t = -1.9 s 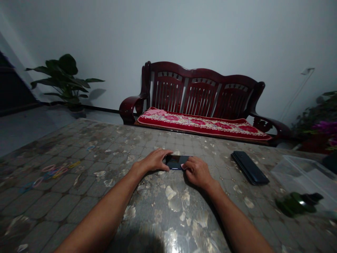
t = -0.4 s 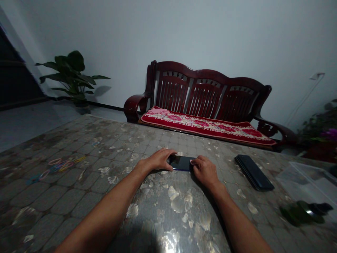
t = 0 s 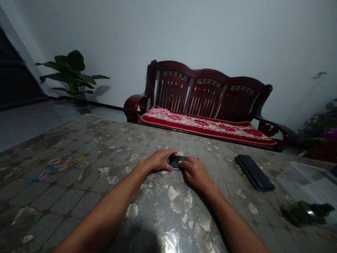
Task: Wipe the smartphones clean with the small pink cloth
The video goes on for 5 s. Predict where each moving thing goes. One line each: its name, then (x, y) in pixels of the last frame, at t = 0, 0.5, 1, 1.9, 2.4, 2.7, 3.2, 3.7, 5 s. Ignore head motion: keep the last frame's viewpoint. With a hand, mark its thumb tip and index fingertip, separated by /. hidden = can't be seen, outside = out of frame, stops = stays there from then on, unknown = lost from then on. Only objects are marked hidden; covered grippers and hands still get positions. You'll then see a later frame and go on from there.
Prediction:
small pink cloth: (180, 164) (184, 161) (184, 159) (171, 164) (169, 161) (178, 158) (194, 163) (197, 170) (200, 162)
right hand: (186, 167)/(180, 165) (190, 164)/(184, 162) (189, 161)/(183, 160) (176, 167)/(170, 167) (174, 165)/(169, 164) (184, 160)/(179, 160) (200, 166)/(193, 164) (202, 173)/(195, 171) (204, 165)/(199, 162)

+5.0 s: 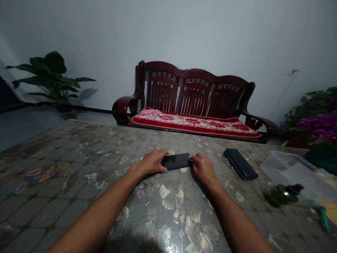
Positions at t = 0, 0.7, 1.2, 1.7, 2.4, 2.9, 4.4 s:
purple-backed smartphone: (176, 162) (182, 170) (183, 171) (182, 171) (182, 171) (182, 172) hidden
small pink cloth: (191, 159) (183, 157) (182, 159) (182, 161) (182, 156) (180, 157) (179, 165)
left hand: (165, 171)/(168, 155) (177, 187)/(176, 178) (176, 185)/(179, 185) stops
right hand: (195, 161)/(189, 160) (187, 158)/(181, 158) (186, 161)/(180, 161) (186, 162)/(181, 162) (187, 158)/(181, 157) (184, 159)/(179, 158) (186, 169)/(179, 169)

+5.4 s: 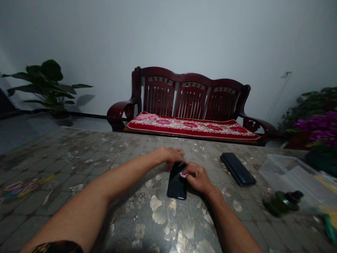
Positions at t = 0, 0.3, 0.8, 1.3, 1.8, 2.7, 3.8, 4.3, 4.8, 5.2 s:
purple-backed smartphone: (177, 180) (180, 182) (178, 185) (173, 175) (169, 174) stops
small pink cloth: (183, 174) (184, 173) (181, 174) (181, 173) (181, 170) (179, 168) (173, 169) (179, 171) (168, 175) (173, 174)
left hand: (169, 171)/(187, 165) (163, 173)/(180, 165) (161, 186)/(176, 168) (163, 183)/(164, 169) (159, 187)/(159, 172) (156, 185)/(160, 173) stops
right hand: (188, 176)/(182, 177) (189, 175)/(183, 176) (188, 175)/(180, 176) (185, 176)/(180, 176) (184, 173)/(180, 173) (182, 172)/(178, 171) (177, 171)/(174, 172) (182, 173)/(180, 174) (172, 178)/(169, 178) (176, 176)/(173, 177)

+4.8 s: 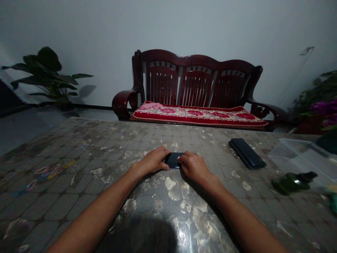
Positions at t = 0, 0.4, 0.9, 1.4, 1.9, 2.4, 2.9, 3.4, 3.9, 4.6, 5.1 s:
purple-backed smartphone: (177, 160) (178, 160) (182, 158) (183, 156) (183, 151) (182, 150) (181, 151) (179, 148) (183, 156) (183, 165) (185, 168)
small pink cloth: (179, 160) (183, 159) (192, 152) (196, 147) (200, 140) (179, 149) (188, 147) (199, 144) (199, 145) (190, 151) (188, 153)
left hand: (167, 168)/(171, 156) (168, 169)/(170, 158) (171, 169)/(171, 160) (171, 162)/(173, 157) (170, 155)/(169, 155) (171, 155)/(169, 155) (172, 156)/(170, 157) (170, 151)/(168, 154) (174, 153)/(173, 159) (175, 171)/(177, 177) (185, 177)/(180, 191)
right hand: (183, 161)/(180, 162) (187, 160)/(184, 161) (196, 154)/(191, 153) (194, 147)/(192, 148) (202, 142)/(197, 139) (182, 153)/(177, 149) (191, 152)/(186, 148) (200, 145)/(196, 143) (200, 145)/(196, 143) (193, 151)/(188, 150) (190, 153)/(186, 152)

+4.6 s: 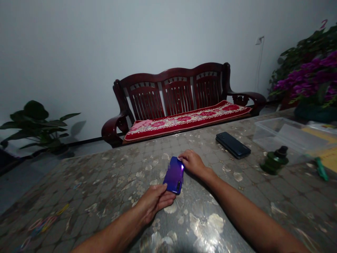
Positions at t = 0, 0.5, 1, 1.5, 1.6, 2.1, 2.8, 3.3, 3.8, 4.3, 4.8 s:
purple-backed smartphone: (174, 175) (178, 177) (178, 178) (180, 178) (180, 178) (179, 180) (180, 178) (179, 177) (179, 177) (179, 177) (177, 175)
small pink cloth: (180, 159) (178, 161) (177, 161) (177, 161) (178, 161) hidden hidden (176, 177) (178, 176) (177, 174) (174, 176)
left hand: (168, 183)/(170, 189) (177, 187)/(175, 202) (179, 187)/(174, 205) (173, 179)/(170, 188) (169, 170)/(172, 173) (175, 163)/(179, 156) (173, 170)/(180, 164) (172, 169)/(178, 164) stops
right hand: (182, 158)/(178, 158) (180, 160)/(177, 161) (179, 161)/(176, 163) (180, 161)/(176, 162) (180, 162)/(176, 161) (181, 162)/(178, 164) (179, 169)/(174, 172) (182, 175)/(175, 180) (183, 174)/(177, 179) (181, 175)/(175, 177) (181, 192)/(171, 179)

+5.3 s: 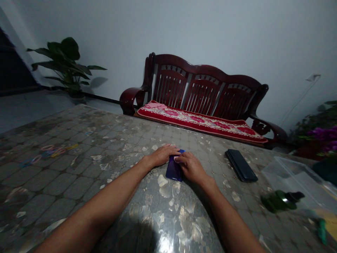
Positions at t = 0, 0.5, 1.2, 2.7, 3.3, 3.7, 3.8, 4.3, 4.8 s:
small pink cloth: (176, 160) (176, 164) (179, 165) (173, 165) (177, 162) (184, 166) (185, 166) (186, 176) (181, 181)
left hand: (172, 156)/(182, 155) (176, 161)/(185, 158) (174, 157)/(184, 155) (176, 155)/(185, 155) (177, 155)/(185, 154) (174, 154)/(185, 154) stops
right hand: (180, 164)/(174, 163) (183, 167)/(175, 166) (186, 167)/(177, 167) (180, 166)/(171, 166) (183, 165)/(174, 164) (190, 168)/(182, 169) (191, 168)/(184, 169) (189, 177)/(185, 178) (183, 182)/(180, 183)

